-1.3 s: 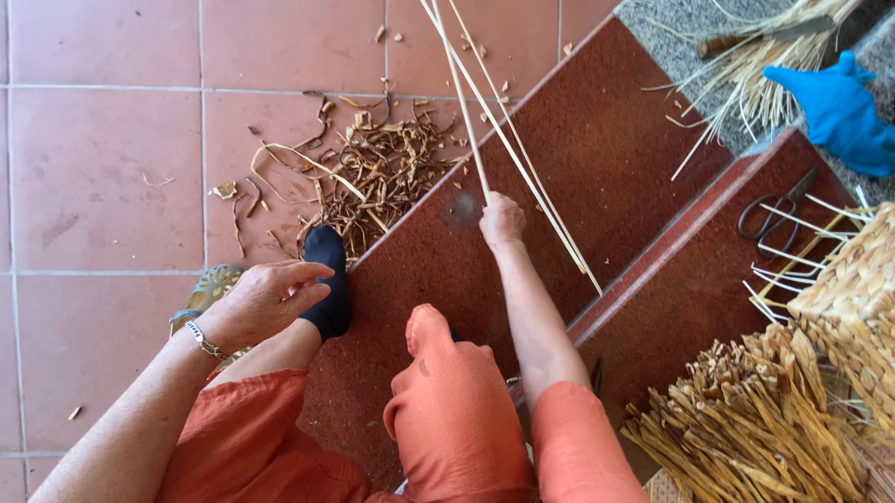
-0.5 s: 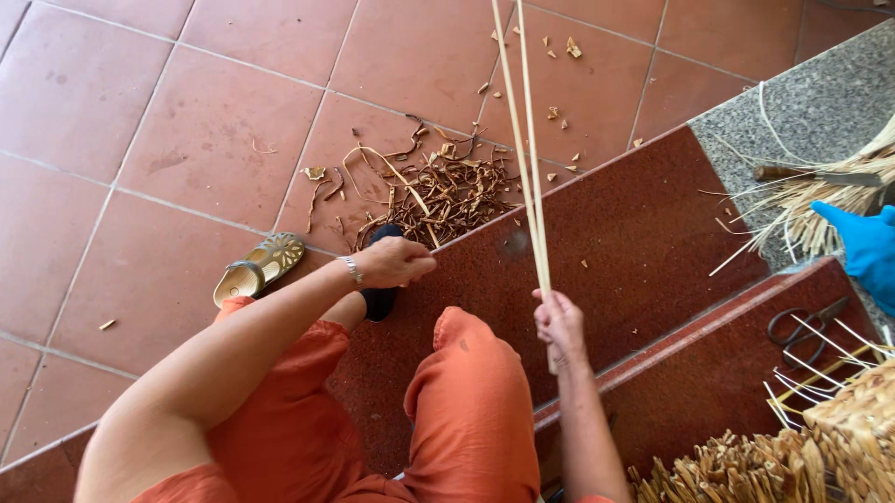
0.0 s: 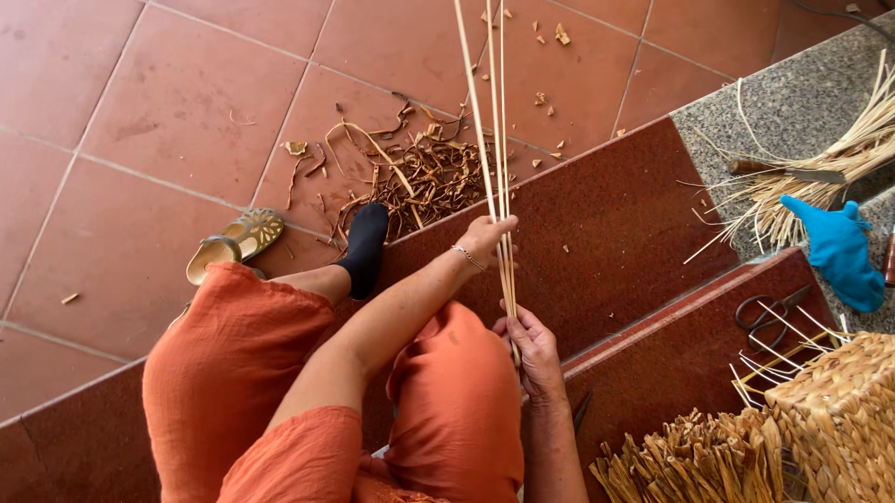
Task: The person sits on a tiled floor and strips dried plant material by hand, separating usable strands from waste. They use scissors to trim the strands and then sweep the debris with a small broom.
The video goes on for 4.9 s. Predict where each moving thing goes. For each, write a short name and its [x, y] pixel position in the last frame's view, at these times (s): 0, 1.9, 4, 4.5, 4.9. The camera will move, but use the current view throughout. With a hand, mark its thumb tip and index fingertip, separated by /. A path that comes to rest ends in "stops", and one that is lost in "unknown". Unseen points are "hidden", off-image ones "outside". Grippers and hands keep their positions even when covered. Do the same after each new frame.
bunch of long thin rattan sticks: [496, 168] hidden [260, 106] [274, 62] [266, 58]
large black scissors: [580, 415] [553, 491] [561, 407] [555, 423] [552, 421]
right hand: [512, 317]/[503, 303] outside/[550, 501] [543, 426]/[577, 439] [533, 438]/[565, 453] [511, 449]/[551, 451]

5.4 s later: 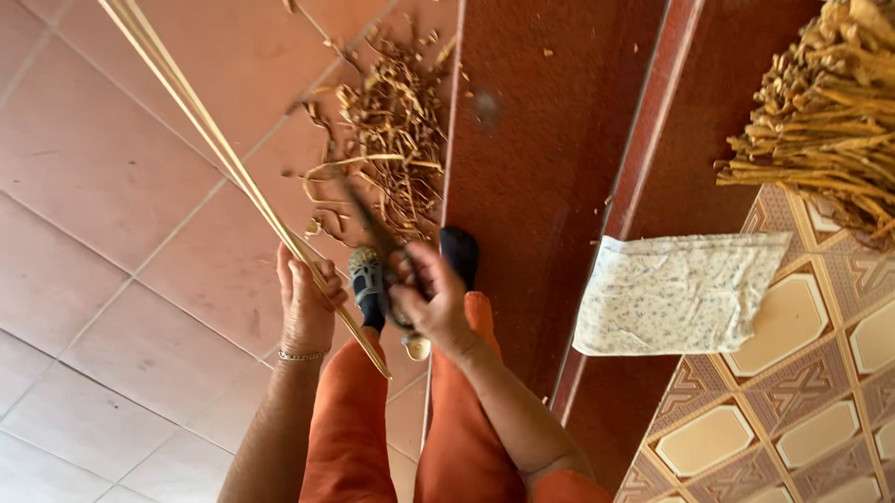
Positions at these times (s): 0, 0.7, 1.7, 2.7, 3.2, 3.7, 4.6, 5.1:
bunch of long thin rattan sticks: [234, 168] [33, 202] [19, 318] outside outside outside outside outside
large black scissors: [385, 251] [140, 347] [54, 395] [76, 350] outside outside outside outside
left hand: [295, 262]/[292, 238] [134, 314]/[145, 309] [53, 353]/[59, 352] [43, 317]/[63, 315] outside outside outside outside
right hand: [399, 287]/[413, 248] [401, 403]/[403, 385] [408, 441]/[413, 429] [438, 312]/[443, 300] [299, 224]/[306, 209] [197, 66]/[201, 49] outside outside

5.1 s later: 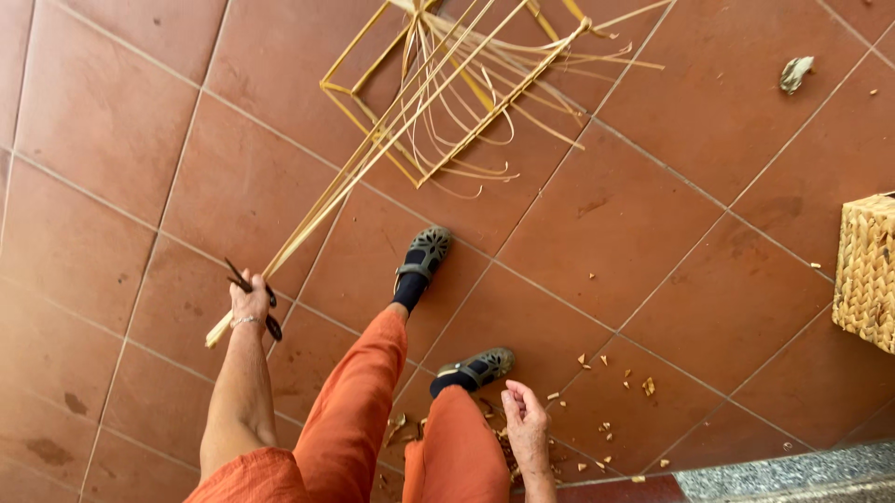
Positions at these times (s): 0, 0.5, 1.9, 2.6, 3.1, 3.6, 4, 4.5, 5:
bunch of long thin rattan sticks: [366, 156] [363, 180] [360, 189] [360, 189] hidden hidden hidden hidden hidden
large black scissors: [253, 296] [246, 334] [374, 195] [464, 310] [539, 408] [586, 435] [690, 428] outside outside
left hand: [266, 262]/[255, 256] [235, 312]/[215, 317] [385, 202]/[380, 183] [479, 312]/[477, 311] [560, 414]/[560, 402] [597, 446]/[593, 436] [688, 443]/[686, 428] outside outside
right hand: [505, 390]/[509, 379] [500, 374]/[504, 362] [489, 354]/[492, 342] [441, 399]/[444, 395] [491, 471]/[490, 464] outside outside outside outside

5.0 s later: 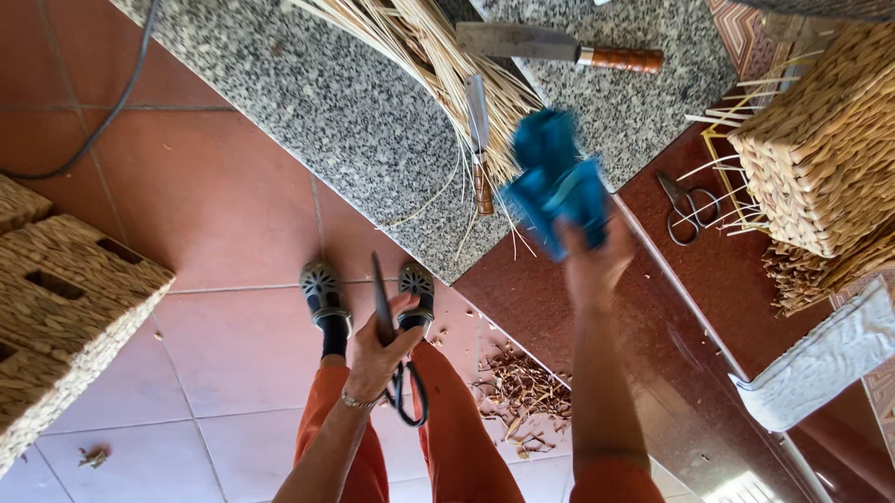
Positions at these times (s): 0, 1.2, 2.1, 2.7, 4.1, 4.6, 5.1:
large black scissors: [393, 349] [384, 390] [393, 389] [389, 382] [388, 389] [384, 375] outside
blue cloth: [557, 184] [379, 317] [389, 321] [377, 316] [382, 316] [377, 307] [411, 473]
pointed knife with wooden handle: [480, 144] [540, 266] [597, 14] [597, 14] [597, 14] hidden hidden
broom-like bundle of pale strands: [441, 63] [441, 63] [441, 63] [446, 63] [433, 179] [332, 281] [402, 413]
left hand: [418, 333]/[405, 302] [382, 327]/[379, 310] [392, 330]/[390, 316] [385, 326]/[382, 315] [385, 333]/[386, 305] [375, 327]/[376, 287] [401, 477]/[417, 429]
right hand: [559, 224]/[590, 210] [589, 285]/[583, 279] [637, 87]/[657, 76] [420, 96]/[424, 51] [442, 205]/[441, 176] [418, 341]/[413, 306] outside/[450, 481]

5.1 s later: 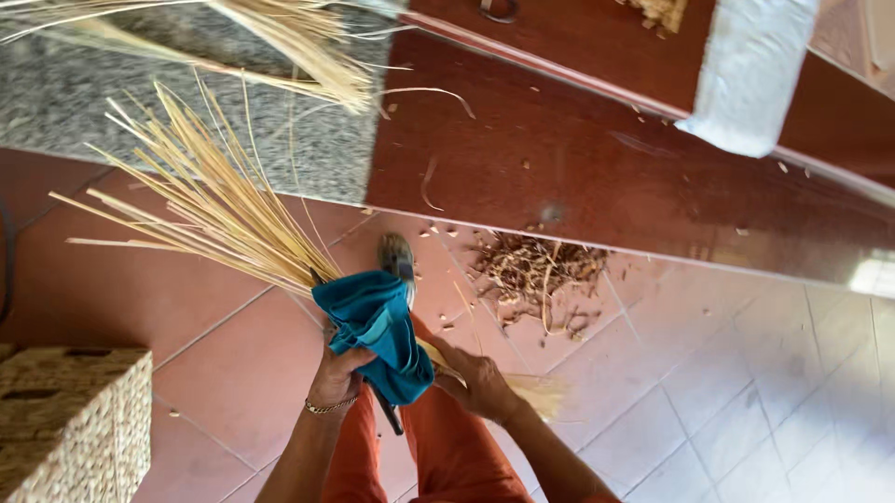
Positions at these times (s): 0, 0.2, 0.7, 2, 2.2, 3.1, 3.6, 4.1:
large black scissors: [385, 405] [418, 431] [479, 460] [522, 361] [505, 353] [500, 353] [479, 352] [501, 360]
blue cloth: [375, 333] [425, 360] [470, 387] [510, 323] [493, 316] [484, 322] [466, 321] [483, 330]
broom-like bundle of pale strands: [319, 277] [399, 293] [659, 366] [744, 267] [696, 258] [625, 244] [750, 247] [623, 265]
left hand: [375, 346]/[375, 306] [418, 375]/[423, 344] [473, 399]/[474, 379] [510, 329]/[506, 326] [495, 319]/[490, 316] [487, 331]/[479, 324] [469, 324]/[459, 314] [488, 339]/[476, 328]
right hand: [433, 379]/[432, 330] [486, 402]/[488, 373] [643, 410]/[655, 394] [738, 267]/[751, 258] [691, 261]/[700, 248] [646, 259]/[645, 245] [745, 240]/[743, 243] [634, 273]/[636, 259]

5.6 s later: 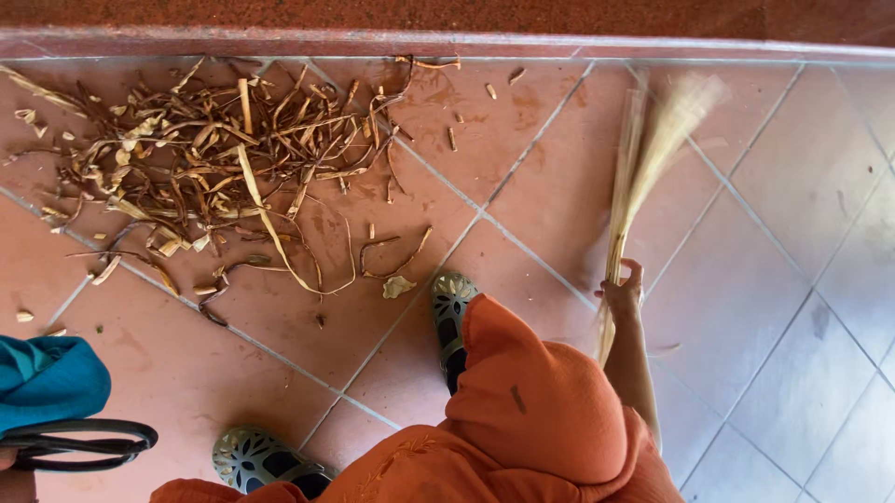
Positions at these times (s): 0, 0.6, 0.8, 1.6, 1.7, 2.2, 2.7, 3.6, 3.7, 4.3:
large black scissors: hidden [81, 439] [91, 433] [25, 489] [17, 493] [16, 476] outside [14, 446] [33, 435] [17, 443]
blue cloth: hidden [33, 378] [22, 367] outside outside outside outside outside outside outside
broom-like bundle of pale strands: [620, 245] [613, 216] [590, 209] [304, 302] [310, 280] [380, 226] [293, 80] [473, 192] [542, 210] [295, 388]
pile of brown plant scraps: [217, 156] [217, 156] [217, 156] outside outside outside outside outside stops
right hand: [602, 275]/[627, 249] [602, 228]/[621, 208] [575, 228]/[599, 202] [337, 283]/[310, 265] [339, 273]/[313, 258] [381, 240]/[361, 225] [264, 106]/[248, 90] [475, 207]/[464, 182] [533, 218]/[531, 197] [262, 402]/[241, 390]

